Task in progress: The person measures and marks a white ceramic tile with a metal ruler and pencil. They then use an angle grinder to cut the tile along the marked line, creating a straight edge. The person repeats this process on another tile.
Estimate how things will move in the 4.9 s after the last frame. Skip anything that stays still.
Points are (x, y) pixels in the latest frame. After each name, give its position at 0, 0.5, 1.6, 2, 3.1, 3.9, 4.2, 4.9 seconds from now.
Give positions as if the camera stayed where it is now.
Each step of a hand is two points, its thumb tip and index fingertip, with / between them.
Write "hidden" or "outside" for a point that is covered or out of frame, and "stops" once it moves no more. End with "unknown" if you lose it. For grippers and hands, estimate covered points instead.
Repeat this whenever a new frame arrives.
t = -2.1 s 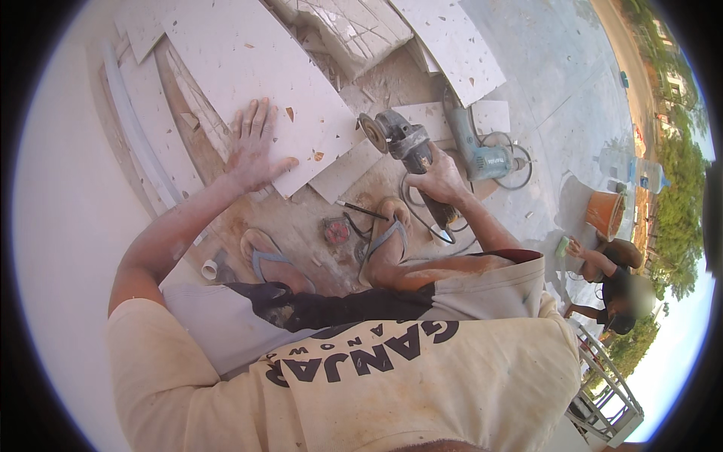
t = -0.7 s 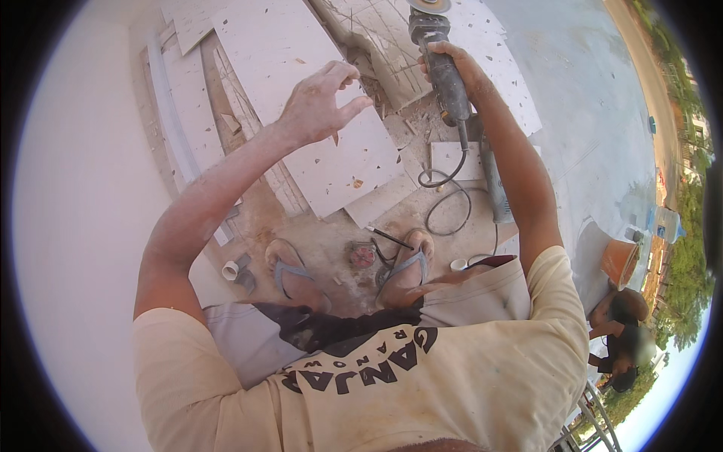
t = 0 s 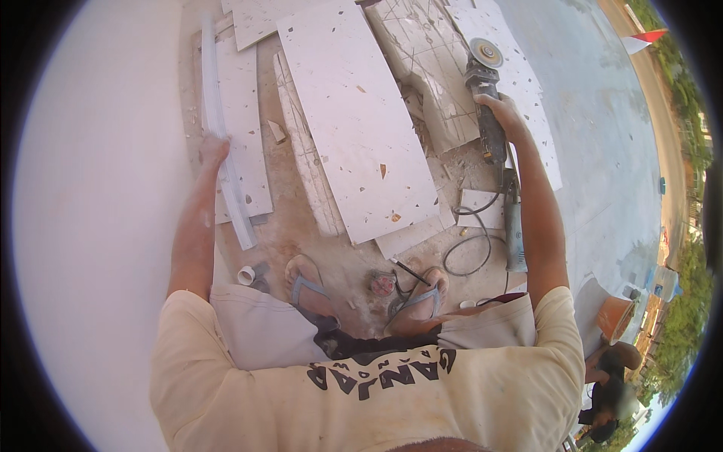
dark angle grinder: (487, 104) (491, 110) (479, 117) stops
long metal straightedge: (217, 136) (231, 130) (431, 144) (440, 148) (486, 153) (466, 131) (466, 129) (412, 123)
left hand: (231, 135)/(208, 132) (233, 102)/(217, 105) (400, 94)/(364, 86) (408, 102)/(368, 85) (384, 86)/(362, 69) stops
right hand: (479, 96)/(482, 103) (478, 107)/(496, 107) (408, 227)/(430, 200) (423, 227)/(438, 201) (418, 234)/(432, 209) stops

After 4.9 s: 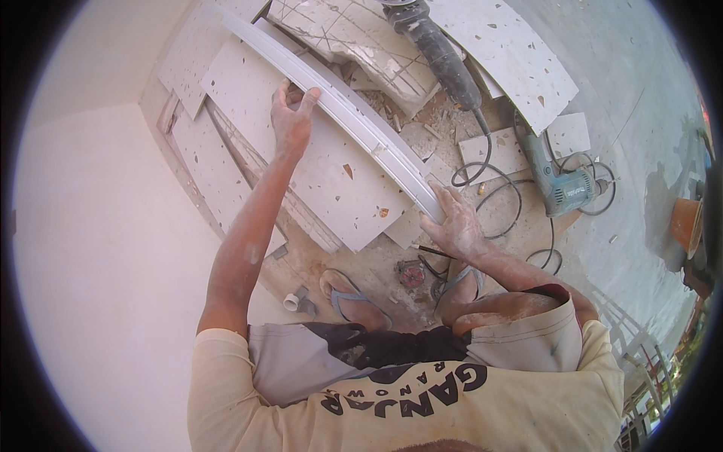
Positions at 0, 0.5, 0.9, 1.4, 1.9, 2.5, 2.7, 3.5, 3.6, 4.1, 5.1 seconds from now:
long metal straightedge: (343, 113) (345, 114) (357, 127) (355, 127) (334, 112) (303, 81) (287, 78) (289, 75) (295, 69) (306, 83) (352, 122)
black pencil with white end: (433, 250) (433, 250) (433, 250) (429, 250) (480, 65) (262, 9) (255, 12) (252, 18) (258, 11) (276, 27) (403, 131)
right hand: (426, 217)/(434, 182) (425, 218)/(434, 181) (453, 224)/(467, 200) (452, 260)/(454, 253) (453, 96)/(450, 89) (254, 15)/(254, 11) (248, 18)/(248, 17) (252, 22)/(248, 22) (254, 19)/(252, 17) (278, 39)/(275, 37) (395, 143)/(391, 136)

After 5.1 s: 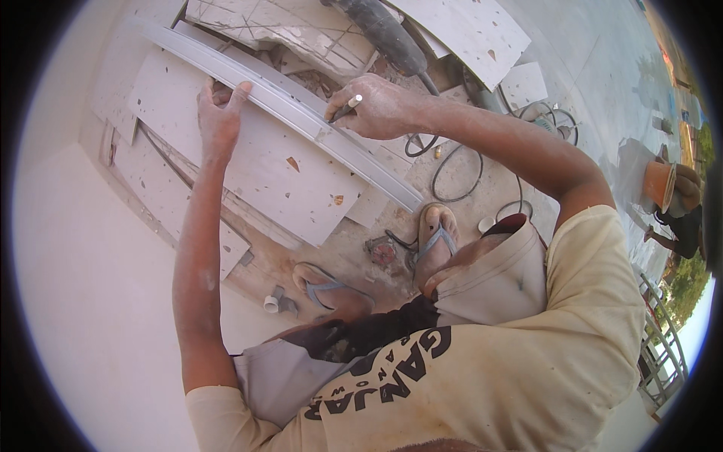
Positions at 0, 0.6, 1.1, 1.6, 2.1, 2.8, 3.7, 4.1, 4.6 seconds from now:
long metal straightedge: (288, 111) (291, 110) (283, 120) (174, 209) (180, 217) (174, 242) stops
black pencil with white end: (345, 110) (392, 147) (414, 184) (405, 206) stops
red tape measure: (381, 252) (381, 252) (381, 252) (383, 252) (385, 245) (311, 193) outside outside outside
left hand: (249, 82)/(218, 77) (248, 80)/(222, 72) (235, 72)/(210, 83) (164, 182)/(147, 187) (186, 208)/(169, 211) (299, 182)/(305, 168) (136, 98)/(140, 95) (142, 97)/(142, 97) (143, 90)/(139, 95)
right hand: (339, 123)/(333, 116) (387, 158)/(380, 152) (419, 201)/(420, 195) (397, 253)/(372, 231) (394, 255)/(370, 235) (306, 202)/(288, 160) outside outside outside

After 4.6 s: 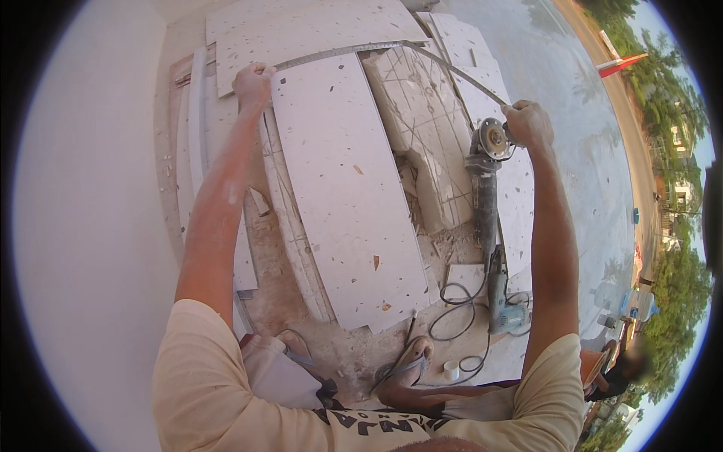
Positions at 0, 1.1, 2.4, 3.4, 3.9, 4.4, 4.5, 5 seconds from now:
dark angle grinder: (486, 192) (486, 192) (488, 258) (481, 304) (460, 322) (454, 326) stops
red tape measure: (516, 128) (449, 242) hidden (264, 277) stops
left hand: (274, 68)/(265, 66) (253, 127)/(259, 118) (346, 290)/(334, 250) (460, 359)/(449, 334) (368, 298)/(372, 257) (341, 279)/(341, 213) unknown
right hand: (506, 107)/(513, 115) (428, 218)/(437, 214) (474, 262)/(476, 244) (469, 310)/(473, 298) (449, 335)/(461, 309) (443, 339)/(460, 309) stops

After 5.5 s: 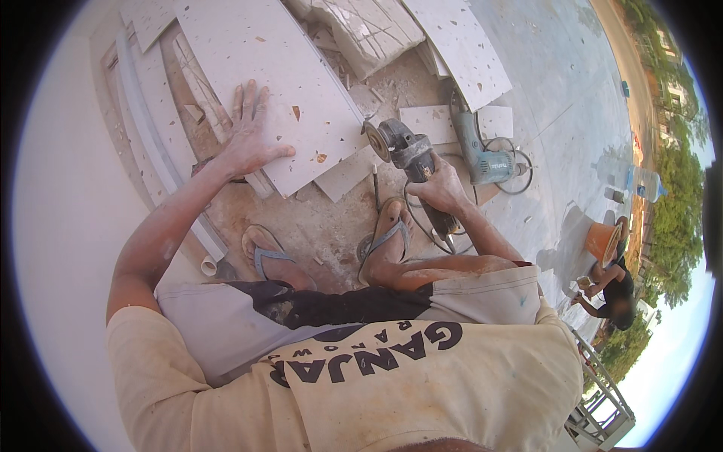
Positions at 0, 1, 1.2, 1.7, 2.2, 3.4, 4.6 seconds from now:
dark angle grinder: (419, 169) (417, 161) (418, 162) (417, 160) (414, 154) (412, 148) (409, 140)
right hand: (406, 188)/(424, 155) (409, 178)/(427, 146) (409, 179)/(425, 150) (408, 176)/(424, 149) (406, 172)/(420, 145) (403, 164)/(416, 139) (398, 157)/(413, 129)

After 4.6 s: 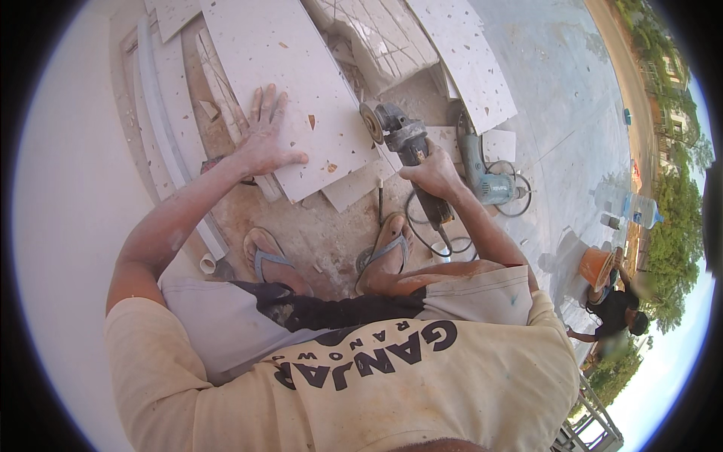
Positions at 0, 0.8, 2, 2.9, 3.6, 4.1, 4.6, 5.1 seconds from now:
dark angle grinder: (416, 157) (413, 153) (409, 147) (408, 137) (407, 135) (406, 133) (403, 130) (402, 127)
right hand: (405, 172)/(421, 147) (403, 169)/(417, 146) (399, 161)/(411, 140) (397, 151)/(409, 128) (397, 149)/(410, 124) (397, 148)/(409, 123) (394, 144)/(407, 121) (393, 141)/(403, 122)

